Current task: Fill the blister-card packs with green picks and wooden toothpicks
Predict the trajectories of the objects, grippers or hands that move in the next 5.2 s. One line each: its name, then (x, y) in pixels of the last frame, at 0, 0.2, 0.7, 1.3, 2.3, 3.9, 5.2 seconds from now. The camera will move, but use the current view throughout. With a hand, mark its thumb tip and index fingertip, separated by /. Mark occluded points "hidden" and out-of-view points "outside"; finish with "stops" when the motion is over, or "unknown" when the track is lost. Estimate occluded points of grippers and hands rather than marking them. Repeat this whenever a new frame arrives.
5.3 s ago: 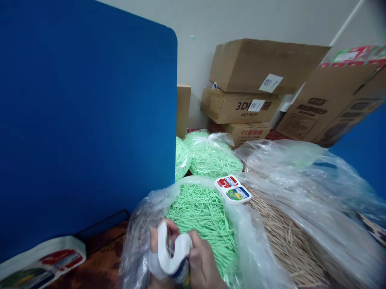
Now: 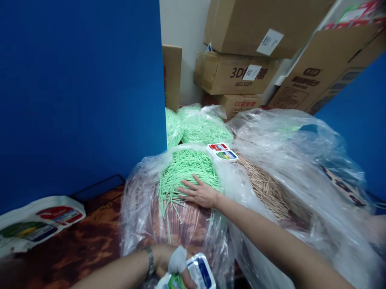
stack of cola and lemon soda printed packs: (190, 277) (188, 277) (203, 287) (202, 286) (197, 279) hidden (200, 244)
open clear plastic bag of green picks: (182, 197) (182, 196) (186, 198) (186, 196) (186, 199) (188, 196) (188, 190)
left hand: outside/(204, 282) (196, 288)/(202, 277) outside/(217, 280) (210, 288)/(216, 280) (206, 278)/(209, 269) unknown
right hand: (191, 200)/(180, 198) (192, 207)/(179, 205) (223, 247)/(225, 244) (225, 225)/(220, 223) (224, 240)/(222, 239) (227, 221)/(226, 222) (172, 208)/(173, 208)

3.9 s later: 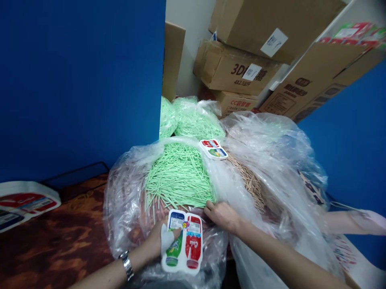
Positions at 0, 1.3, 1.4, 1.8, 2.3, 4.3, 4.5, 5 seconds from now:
stack of cola and lemon soda printed packs: hidden (183, 234) (183, 234) (184, 237) (185, 233) (200, 214) stops
open clear plastic bag of green picks: (175, 189) (176, 182) (177, 183) (175, 184) (175, 184) (172, 175) (173, 173) (173, 171)
right hand: (211, 213)/(210, 214) (159, 200)/(159, 200) (166, 196)/(166, 197) (188, 201)/(182, 196) (196, 220)/(195, 212) (215, 203)/(207, 196) (221, 215)/(217, 199) (217, 216)/(210, 207)

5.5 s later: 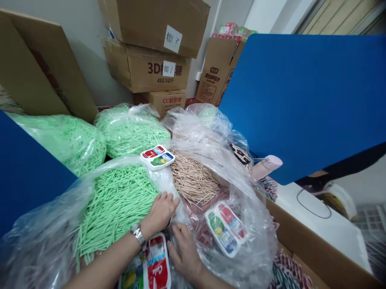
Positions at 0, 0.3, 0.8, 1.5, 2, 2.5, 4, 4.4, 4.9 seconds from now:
open clear plastic bag of green picks: (112, 215) (116, 214) (114, 217) (113, 218) (115, 217) (113, 218) (115, 209) (115, 207) (114, 212)
left hand: (171, 210)/(176, 207) (192, 224)/(203, 212) (201, 247)/(201, 229) (197, 248)/(196, 234) (198, 248)/(196, 237) (196, 248)/(194, 239) (181, 208)/(163, 193) stops
right hand: (169, 248)/(166, 228) (207, 206)/(202, 205) (199, 205)/(199, 209) (188, 198)/(182, 199) (189, 202)/(185, 202) (180, 188)/(178, 187) (170, 179)/(168, 178) (171, 179)/(168, 179) (175, 175)/(171, 175)

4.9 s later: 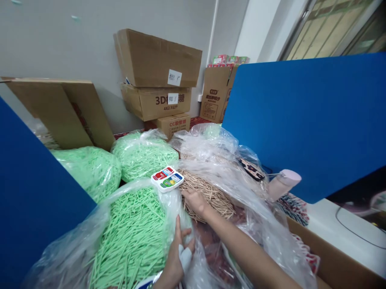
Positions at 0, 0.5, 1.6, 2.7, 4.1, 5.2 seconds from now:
open clear plastic bag of green picks: (128, 238) (125, 245) (126, 243) (126, 243) (127, 247) (126, 254)
left hand: (194, 236)/(175, 218) (194, 238)/(177, 218) (194, 242)/(178, 219) (192, 241)/(179, 219) (193, 244)/(181, 220) (186, 247)/(182, 228)
right hand: (186, 197)/(182, 197) (204, 210)/(196, 207) (196, 216)/(190, 202) (210, 193)/(208, 190) (195, 199)/(191, 193) (196, 222)/(187, 211)

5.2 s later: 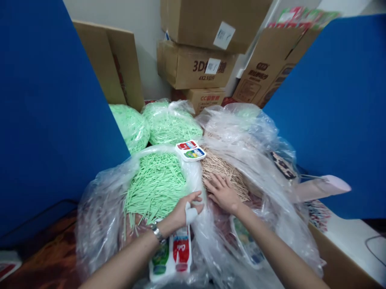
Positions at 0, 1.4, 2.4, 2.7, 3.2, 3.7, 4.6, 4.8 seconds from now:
single cola and lemon soda printed pack: hidden hidden (169, 234) (172, 235) (171, 231) (175, 226) (174, 222) (174, 222)
left hand: (201, 208)/(198, 193) (172, 269)/(171, 265) (159, 245)/(151, 217) (168, 223)/(163, 211) (170, 209)/(172, 203) (183, 223)/(179, 226) (185, 225)/(183, 225) (185, 224)/(183, 225)
right hand: (210, 193)/(204, 183) (179, 243)/(182, 227) (185, 214)/(186, 220) (181, 208)/(182, 213) (174, 208)/(175, 213) (174, 210)/(184, 218) (220, 189)/(217, 189) (224, 189)/(221, 189)

